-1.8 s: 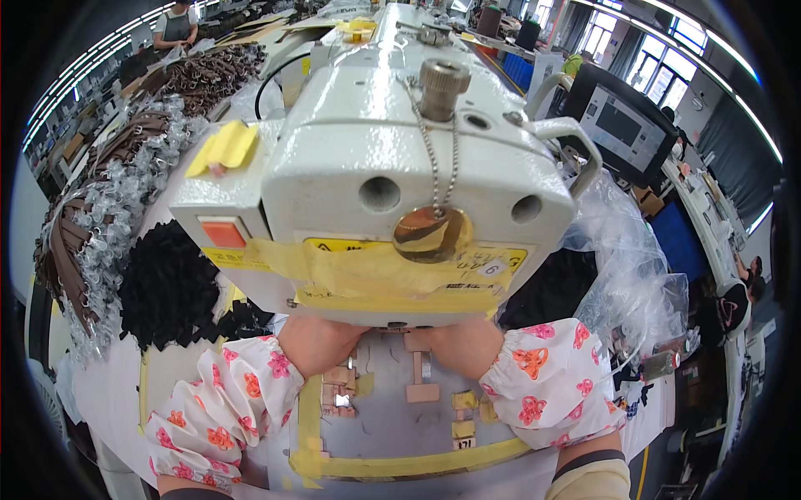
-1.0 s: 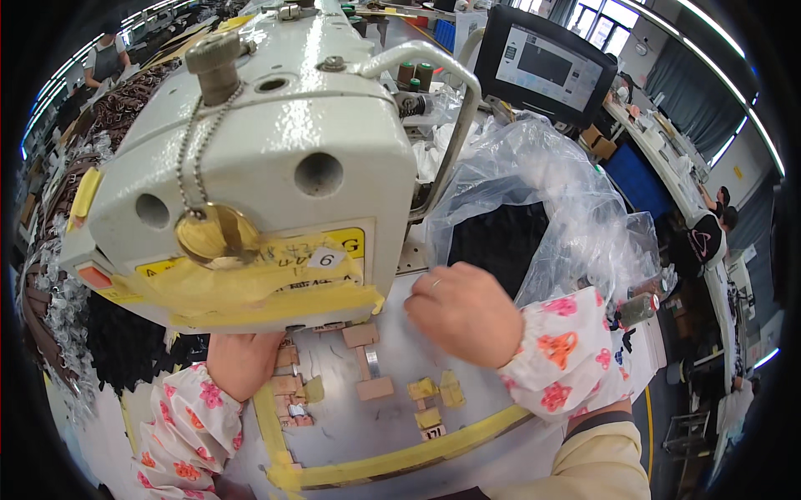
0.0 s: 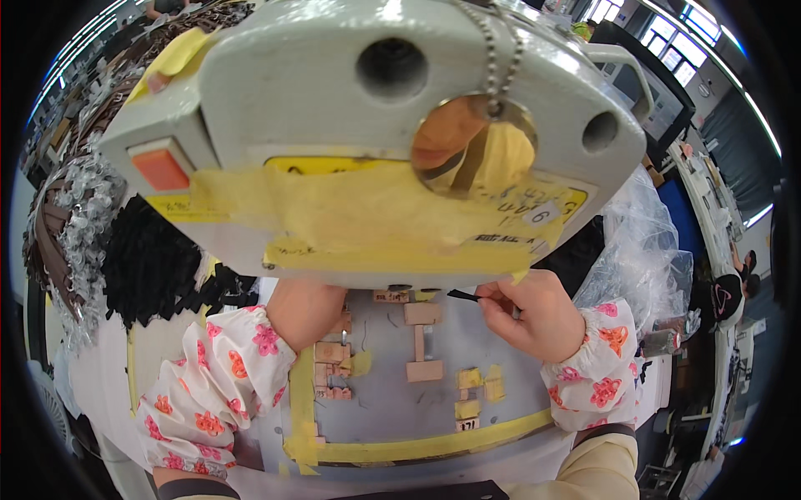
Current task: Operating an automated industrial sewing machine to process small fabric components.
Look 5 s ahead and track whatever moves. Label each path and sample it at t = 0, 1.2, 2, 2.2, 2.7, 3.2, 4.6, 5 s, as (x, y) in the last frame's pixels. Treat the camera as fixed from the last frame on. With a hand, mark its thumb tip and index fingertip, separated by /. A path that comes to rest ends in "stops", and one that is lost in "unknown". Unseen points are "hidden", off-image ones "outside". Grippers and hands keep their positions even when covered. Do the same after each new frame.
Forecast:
clear plastic bag of black fabric strips: (613, 256) (581, 236) (594, 254) (588, 251) (605, 262) stops
short black fabric strip: (466, 296) (508, 322) hidden hidden hidden hidden hidden hidden
left hand: (332, 287)/(345, 264) (341, 300)/(348, 273) (348, 299)/(350, 273) (343, 300)/(345, 273) (335, 294)/(336, 276) (322, 301)/(331, 291) (362, 301)/(372, 289) (368, 295)/(376, 276)
right hand: (494, 307)/(497, 301) (540, 219)/(553, 196) (489, 274)/(496, 232) (551, 259)/(543, 229) (531, 247)/(534, 236) (519, 246)/(524, 236) (409, 313)/(403, 300) (422, 303)/(414, 295)

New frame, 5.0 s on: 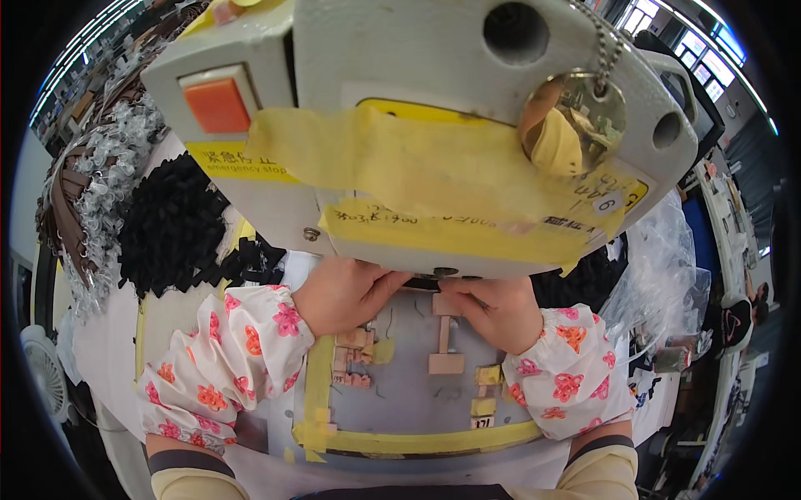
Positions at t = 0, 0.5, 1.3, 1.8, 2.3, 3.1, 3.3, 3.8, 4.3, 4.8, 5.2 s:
left hand: (403, 279)/(412, 261) (404, 285)/(412, 258) (400, 285)/(411, 267) (383, 277)/(394, 260) (411, 289)/(426, 274) (405, 287)/(421, 266) (399, 283)/(413, 265) (379, 279)/(404, 265) (375, 277)/(389, 268) (366, 284)/(375, 272) (332, 281)/(351, 267)
right hand: (454, 293)/(448, 284) (462, 285)/(455, 268) (452, 296)/(448, 276) (468, 290)/(464, 278) (460, 278)/(455, 268) (449, 284)/(442, 266) (451, 287)/(444, 266) (444, 298)/(436, 283) (445, 296)/(443, 289) (551, 253)/(555, 249) (557, 236)/(560, 219)

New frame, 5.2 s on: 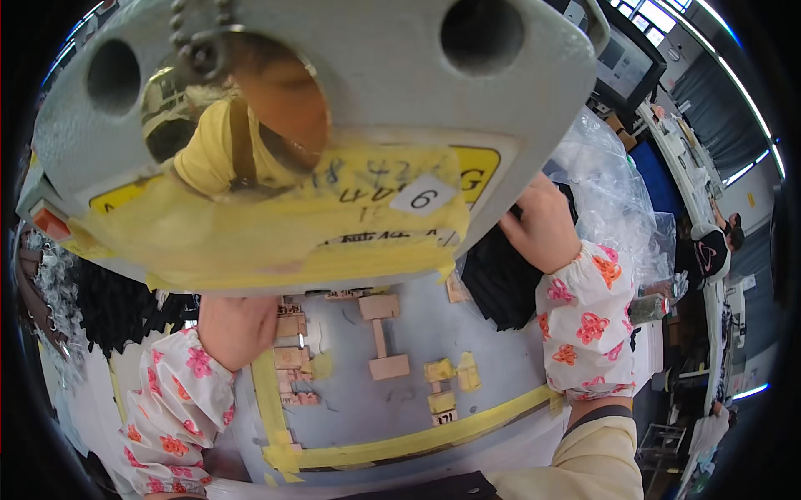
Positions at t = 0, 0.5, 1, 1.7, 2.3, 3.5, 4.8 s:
left hand: (265, 304)/(278, 286) (307, 297)/(311, 277) (307, 313)/(318, 305) (336, 298)/(332, 292) (309, 298)/(316, 284) (310, 300)/(335, 282) (328, 300)/(337, 279)
right hand: (492, 209)/(491, 191) (505, 228)/(504, 222) (386, 297)/(375, 281) (389, 305)/(379, 284) (406, 283)/(396, 276) (382, 289)/(377, 279) (372, 288)/(362, 272)

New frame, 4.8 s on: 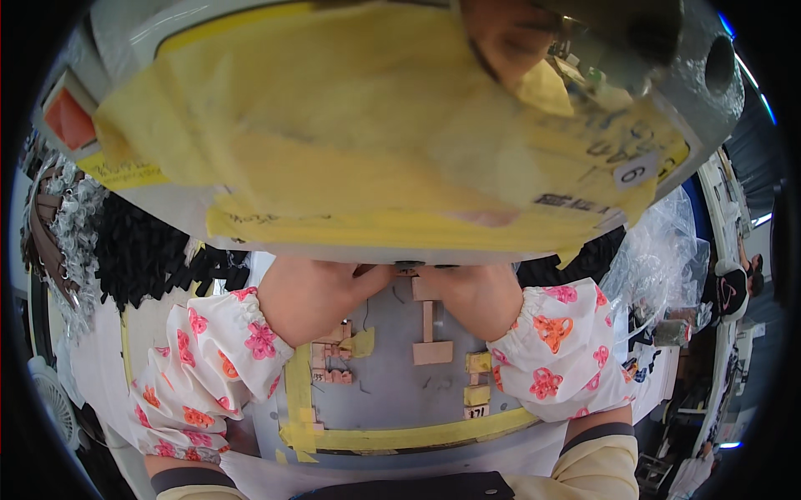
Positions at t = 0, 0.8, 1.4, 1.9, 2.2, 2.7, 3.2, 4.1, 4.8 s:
left hand: (375, 275)/(389, 254) (354, 264)/(371, 248) (344, 262)/(363, 249) (348, 266)/(350, 259) (346, 267)/(344, 265) (277, 261)/(285, 245) (342, 255)/(356, 240) (368, 267)/(385, 250) (359, 267)/(391, 249)
right hand: (424, 268)/(417, 250) (429, 262)/(418, 247) (434, 267)/(420, 235) (432, 275)/(423, 260) (432, 273)/(425, 259) (545, 219)/(548, 205) (556, 216)/(565, 215) (454, 270)/(446, 259) (452, 264)/(448, 251)

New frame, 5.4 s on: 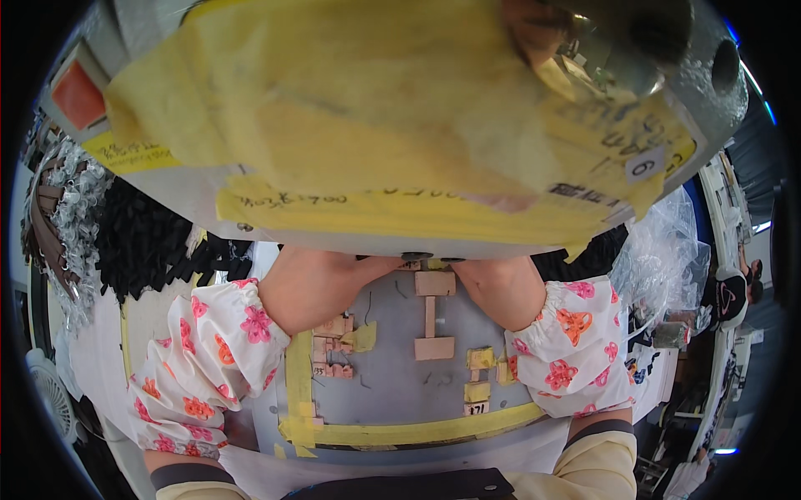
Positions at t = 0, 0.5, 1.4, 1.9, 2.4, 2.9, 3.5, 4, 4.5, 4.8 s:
clear plastic bag of black fabric strips: (635, 252) (635, 252) (635, 252) (635, 252) (635, 252) (635, 252) (635, 252) (635, 252) (635, 252) (660, 249)
left hand: (383, 270)/(396, 253) (360, 263)/(390, 251) (363, 263)/(392, 243) (379, 269)/(393, 251) (352, 256)/(381, 240) (345, 261)/(364, 251) (353, 258)/(362, 248) (277, 253)/(288, 241) (453, 339)/(492, 307) (497, 339)/(532, 305)
right hand: (457, 262)/(448, 247) (433, 254)/(427, 238) (434, 252)/(427, 237) (432, 250)/(423, 236) (437, 260)/(421, 242) (430, 269)/(419, 258) (425, 261)/(418, 251) (564, 272)/(556, 240) (626, 293)/(627, 294) (642, 337)/(643, 336)

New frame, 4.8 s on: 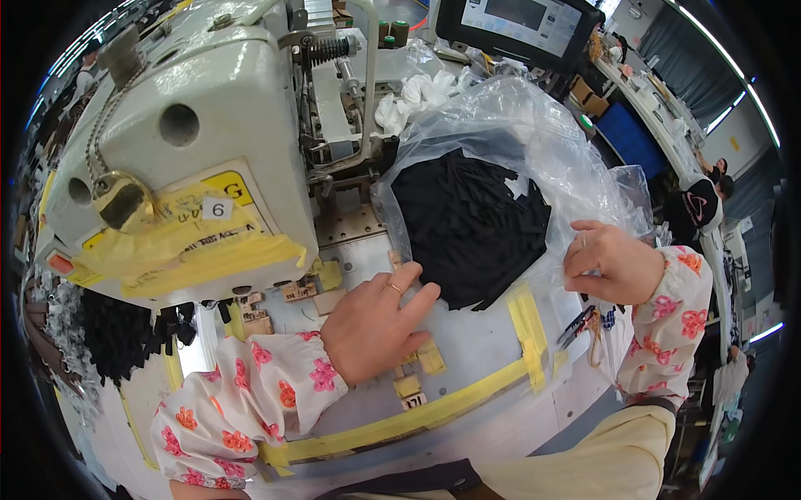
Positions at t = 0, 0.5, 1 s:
clear plastic bag of black fabric strips: (503, 203) (517, 225) (516, 254)
left hand: (418, 334)/(435, 295) (417, 301)/(432, 283) (380, 319)/(388, 299)
right hand: (577, 286)/(580, 284) (606, 356)/(608, 349) (561, 415)/(564, 409)

